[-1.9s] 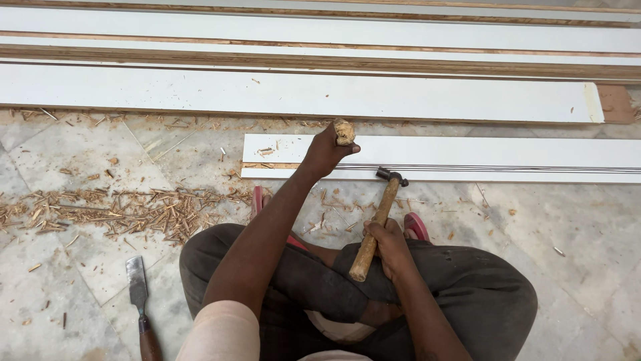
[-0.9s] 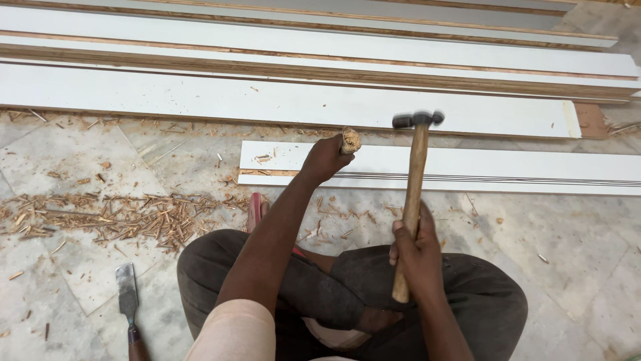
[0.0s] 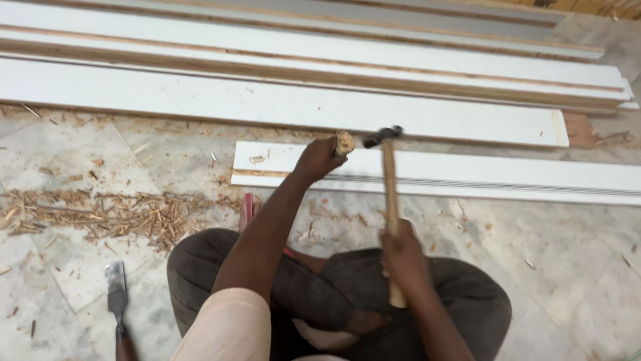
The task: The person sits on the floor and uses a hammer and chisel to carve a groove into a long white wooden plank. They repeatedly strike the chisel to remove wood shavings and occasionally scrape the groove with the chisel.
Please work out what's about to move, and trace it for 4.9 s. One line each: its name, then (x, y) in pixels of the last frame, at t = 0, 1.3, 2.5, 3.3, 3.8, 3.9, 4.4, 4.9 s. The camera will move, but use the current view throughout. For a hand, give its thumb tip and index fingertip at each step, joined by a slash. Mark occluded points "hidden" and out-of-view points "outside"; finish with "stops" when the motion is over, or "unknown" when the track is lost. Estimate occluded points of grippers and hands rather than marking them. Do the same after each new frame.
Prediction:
ball-peen hammer with wooden handle: (392, 211) (422, 215) (363, 228) (400, 210) (388, 214) (392, 214) (389, 212) (381, 215)
chisel with frayed pale wooden handle: (338, 151) (351, 168) (281, 163) (329, 158) (322, 156) (329, 154) (332, 151) (324, 149)
left hand: (347, 159)/(341, 149) (346, 177)/(346, 166) (279, 169)/(280, 161) (331, 167)/(328, 156) (324, 163)/(320, 155) (332, 162)/(328, 152) (338, 158)/(332, 150) (331, 157)/(330, 150)
right hand: (386, 227)/(392, 229) (398, 234)/(398, 230) (354, 248)/(354, 251) (379, 231)/(379, 224) (372, 230)/(371, 230) (376, 230)/(374, 228) (374, 230)/(373, 227) (368, 233)/(370, 235)

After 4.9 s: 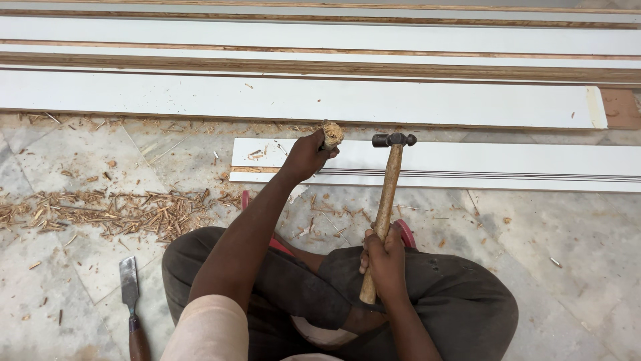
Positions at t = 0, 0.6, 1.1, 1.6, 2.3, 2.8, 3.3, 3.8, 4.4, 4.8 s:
ball-peen hammer with wooden handle: (384, 213) (375, 211) (376, 211) (376, 212) (376, 209) (377, 207) (557, 208) (525, 165) (389, 221) (478, 201)
chisel with frayed pale wooden handle: (327, 143) (321, 146) (333, 149) (342, 147) (343, 146) (344, 147) (341, 147) (344, 150) (356, 158) (347, 149)
left hand: (333, 151)/(332, 144) (328, 153)/(324, 149) (343, 156)/(337, 146) (347, 153)/(341, 146) (348, 153)/(342, 144) (349, 155)/(342, 146) (346, 155)/(340, 147) (349, 158)/(346, 148) (352, 166)/(352, 160) (350, 158)/(343, 151)
right hand: (368, 232)/(371, 234) (360, 235)/(364, 228) (361, 234)/(364, 232) (362, 234)/(365, 230) (361, 232)/(364, 232) (368, 235)/(375, 228) (443, 228)/(460, 208) (455, 215)/(477, 205) (383, 238)/(385, 231) (439, 226)/(442, 221)

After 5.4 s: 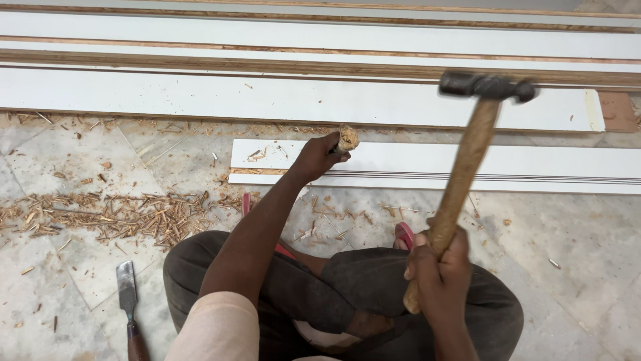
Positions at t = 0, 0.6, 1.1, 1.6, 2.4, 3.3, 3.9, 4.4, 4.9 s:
ball-peen hammer with wooden handle: (458, 186) (461, 151) (433, 202) (401, 216) (397, 218) (411, 212) (409, 210) (409, 209) (397, 216)
chisel with frayed pale wooden handle: (340, 146) (335, 145) (354, 150) (357, 155) (356, 158) (332, 151) (329, 157) (329, 156) (336, 157)
left hand: (346, 157)/(345, 147) (343, 155)/(340, 145) (359, 162)/(354, 147) (357, 165)/(358, 150) (353, 169)/(355, 158) (340, 160)/(331, 154) (336, 165)/(333, 157) (337, 163)/(332, 155) (342, 161)/(334, 153)
right hand: (421, 239)/(428, 226) (424, 215)/(437, 207) (408, 230)/(413, 227) (388, 232)/(390, 231) (384, 232)/(386, 234) (394, 229)/(396, 229) (391, 230)/(394, 230) (392, 231)/(394, 228) (383, 240)/(388, 231)

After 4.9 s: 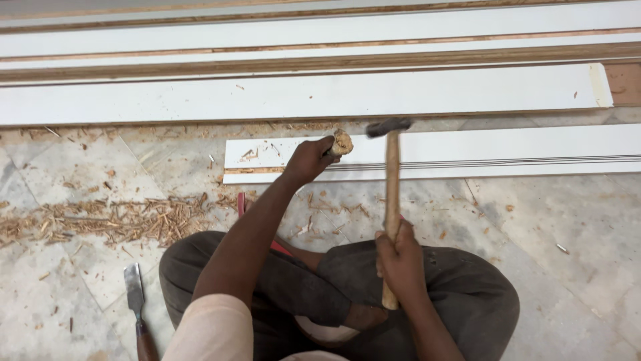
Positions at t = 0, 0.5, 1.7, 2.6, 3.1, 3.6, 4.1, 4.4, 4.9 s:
ball-peen hammer with wooden handle: (393, 208) (417, 197) (395, 208) (388, 204) (413, 198) (407, 197) (390, 202) (418, 197) (408, 198)
chisel with frayed pale wooden handle: (333, 151) (353, 150) (344, 150) (333, 152) (321, 148) (340, 149) (324, 149) (325, 144) (334, 143)
left hand: (339, 155)/(331, 147) (352, 159)/(349, 150) (344, 159)/(341, 147) (334, 162)/(330, 151) (328, 157)/(318, 148) (343, 160)/(338, 149) (327, 157)/(322, 148) (332, 153)/(321, 145) (343, 150)/(333, 142)
right hand: (378, 233)/(385, 224) (393, 220)/(396, 218) (382, 227)/(387, 224) (372, 226)/(378, 223) (392, 218)/(394, 217) (388, 219)/(390, 218) (377, 227)/(380, 226) (398, 217)/(399, 217) (391, 222)/(393, 217)

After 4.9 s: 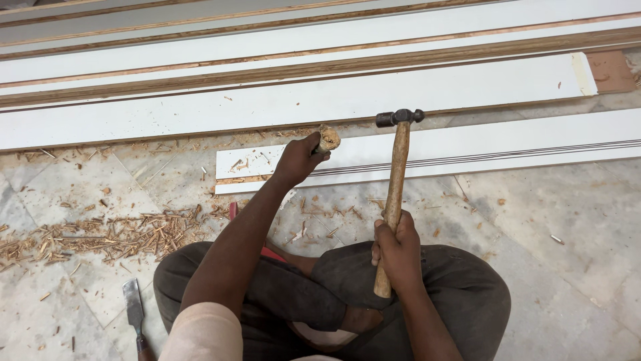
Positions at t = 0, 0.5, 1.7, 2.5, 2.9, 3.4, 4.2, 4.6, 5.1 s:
ball-peen hammer with wooden handle: (394, 198) (387, 200) (367, 202) (372, 203) (378, 212) (372, 217) (391, 221) (377, 212) (376, 212)
chisel with frayed pale wooden handle: (320, 147) (311, 149) (319, 154) (335, 158) (338, 159) (234, 163) (358, 208) (316, 148) (331, 146)
left hand: (330, 154)/(319, 147) (321, 155)/(308, 154) (326, 160)/(315, 153) (337, 166)/(335, 152) (335, 167)/(335, 157) (237, 170)/(233, 157) (348, 209)/(355, 201) (322, 155)/(317, 145) (333, 154)/(329, 143)
right hand: (378, 222)/(381, 217) (372, 225)/(375, 218) (360, 232)/(366, 221) (362, 228)/(368, 224) (366, 232)/(370, 231) (361, 232)/(364, 233) (385, 225)/(383, 228) (369, 218)/(372, 221) (368, 219)/(370, 221)

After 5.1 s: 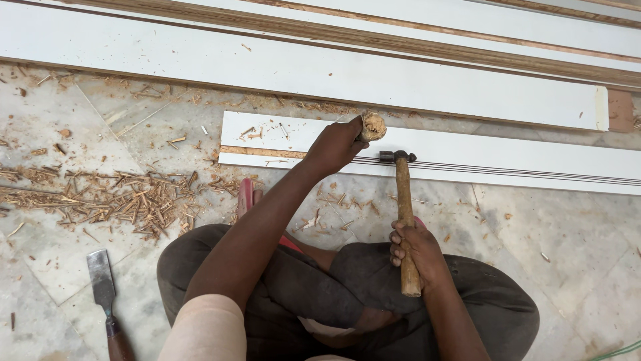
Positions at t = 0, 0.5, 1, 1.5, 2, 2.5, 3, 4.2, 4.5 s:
ball-peen hammer with wooden handle: (406, 218) (406, 216) (406, 217) (407, 217) (406, 217) (411, 215) (421, 206) (452, 216) (497, 210)
right hand: (398, 224)/(395, 225) (397, 223)/(393, 224) (398, 223)/(395, 224) (398, 223)/(395, 224) (397, 224)/(393, 224) (401, 225)/(399, 224) (409, 237)/(418, 226) (438, 246)/(440, 239) (450, 239)/(456, 237)

